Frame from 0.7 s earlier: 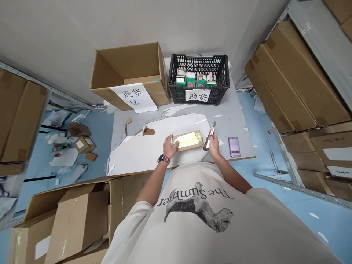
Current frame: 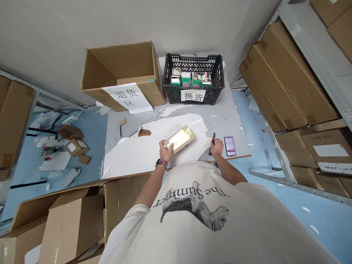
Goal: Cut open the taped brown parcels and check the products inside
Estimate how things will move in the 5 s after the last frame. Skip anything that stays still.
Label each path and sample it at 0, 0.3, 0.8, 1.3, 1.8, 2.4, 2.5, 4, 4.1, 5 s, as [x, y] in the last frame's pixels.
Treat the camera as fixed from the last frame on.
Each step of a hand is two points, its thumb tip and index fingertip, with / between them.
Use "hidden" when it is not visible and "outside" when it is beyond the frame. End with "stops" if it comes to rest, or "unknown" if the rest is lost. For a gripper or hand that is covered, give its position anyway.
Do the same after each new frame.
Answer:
small taped brown parcel: [180, 139] [182, 139] [184, 144] [185, 142] [186, 141] [185, 138] [184, 138] [189, 140] [187, 141] [190, 138]
right hand: [211, 142]/[212, 140] [196, 130]/[193, 132] [196, 144]/[194, 137] [198, 142]/[197, 138] [199, 144]/[199, 140] [197, 144]/[196, 143] [194, 144]/[194, 145] unknown

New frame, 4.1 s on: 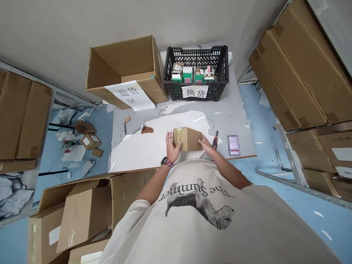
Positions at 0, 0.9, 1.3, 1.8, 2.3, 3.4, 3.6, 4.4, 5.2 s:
red and black utility knife: [216, 142] [216, 142] [216, 142] [216, 142] [215, 143] [207, 129] [196, 130] [183, 139] [180, 138]
left hand: [181, 141]/[174, 131] [181, 143]/[180, 138] [183, 142]/[178, 136] [175, 133]/[173, 132] [187, 149]/[183, 131] [181, 146]/[169, 133] [182, 146]/[168, 131] [181, 144]/[178, 142] [183, 146]/[177, 142]
right hand: [196, 138]/[198, 133] [203, 142]/[198, 135] [196, 145]/[199, 136] [202, 142]/[205, 133] [212, 146]/[217, 144] [205, 128]/[206, 128] [196, 130]/[195, 130] [182, 141]/[184, 140] [183, 141]/[178, 138]

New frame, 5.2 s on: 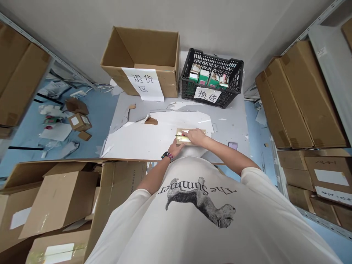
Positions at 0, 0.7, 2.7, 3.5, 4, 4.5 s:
red and black utility knife: [188, 134] [192, 133] [201, 133] [211, 136] [218, 136] [221, 138]
left hand: [185, 143]/[180, 139] [185, 142]/[179, 139] [188, 142]/[177, 127] [186, 143]/[182, 127] stops
right hand: [189, 137]/[184, 134] [193, 137]/[189, 135] [194, 136]/[191, 134] [204, 138]/[201, 136] [213, 139]/[207, 137] [221, 140]/[215, 138]

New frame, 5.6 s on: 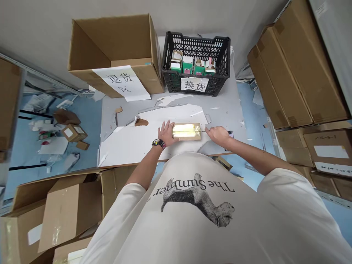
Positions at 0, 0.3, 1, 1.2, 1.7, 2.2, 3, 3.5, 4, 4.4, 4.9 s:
red and black utility knife: [216, 132] [218, 133] [208, 132] [208, 130] [209, 133] [206, 136] [206, 135] [205, 136] [206, 138] [209, 135] [206, 134]
left hand: [180, 138]/[174, 123] [186, 139]/[183, 122] [182, 138]/[185, 123] [188, 139]/[190, 128] [191, 139]/[192, 131] [191, 140]/[191, 131] [190, 139]/[192, 132] [190, 139]/[192, 132] [190, 138]/[191, 132] [189, 138]/[192, 130] [191, 131]/[192, 122]
right hand: [214, 134]/[207, 130] [216, 135]/[210, 132] [210, 133]/[207, 129] [208, 132]/[206, 128] [209, 137]/[207, 130] [207, 139]/[203, 134] [204, 138]/[204, 139] [205, 138]/[203, 138] [206, 142]/[203, 141] [211, 137]/[206, 132] [208, 136]/[203, 131]

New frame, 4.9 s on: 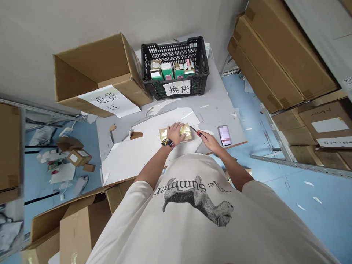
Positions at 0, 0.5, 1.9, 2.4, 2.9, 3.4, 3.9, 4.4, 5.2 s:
red and black utility knife: [200, 133] [200, 133] hidden [200, 136] [200, 132] [201, 127] [197, 131] [168, 139] [156, 147]
left hand: [184, 134]/[184, 124] [184, 132]/[185, 124] [186, 132]/[185, 124] [186, 132]/[185, 124] [185, 132]/[184, 124] [185, 132]/[185, 126] [186, 135]/[186, 128] [169, 143]/[169, 141] [155, 153]/[156, 150]

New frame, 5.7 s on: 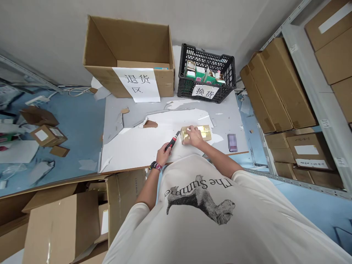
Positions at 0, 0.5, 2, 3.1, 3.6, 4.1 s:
red and black utility knife: [172, 142] [174, 143] [164, 145] [174, 144] stops
right hand: [184, 143]/[185, 134] [184, 144]/[185, 129] [188, 136]/[185, 129] stops

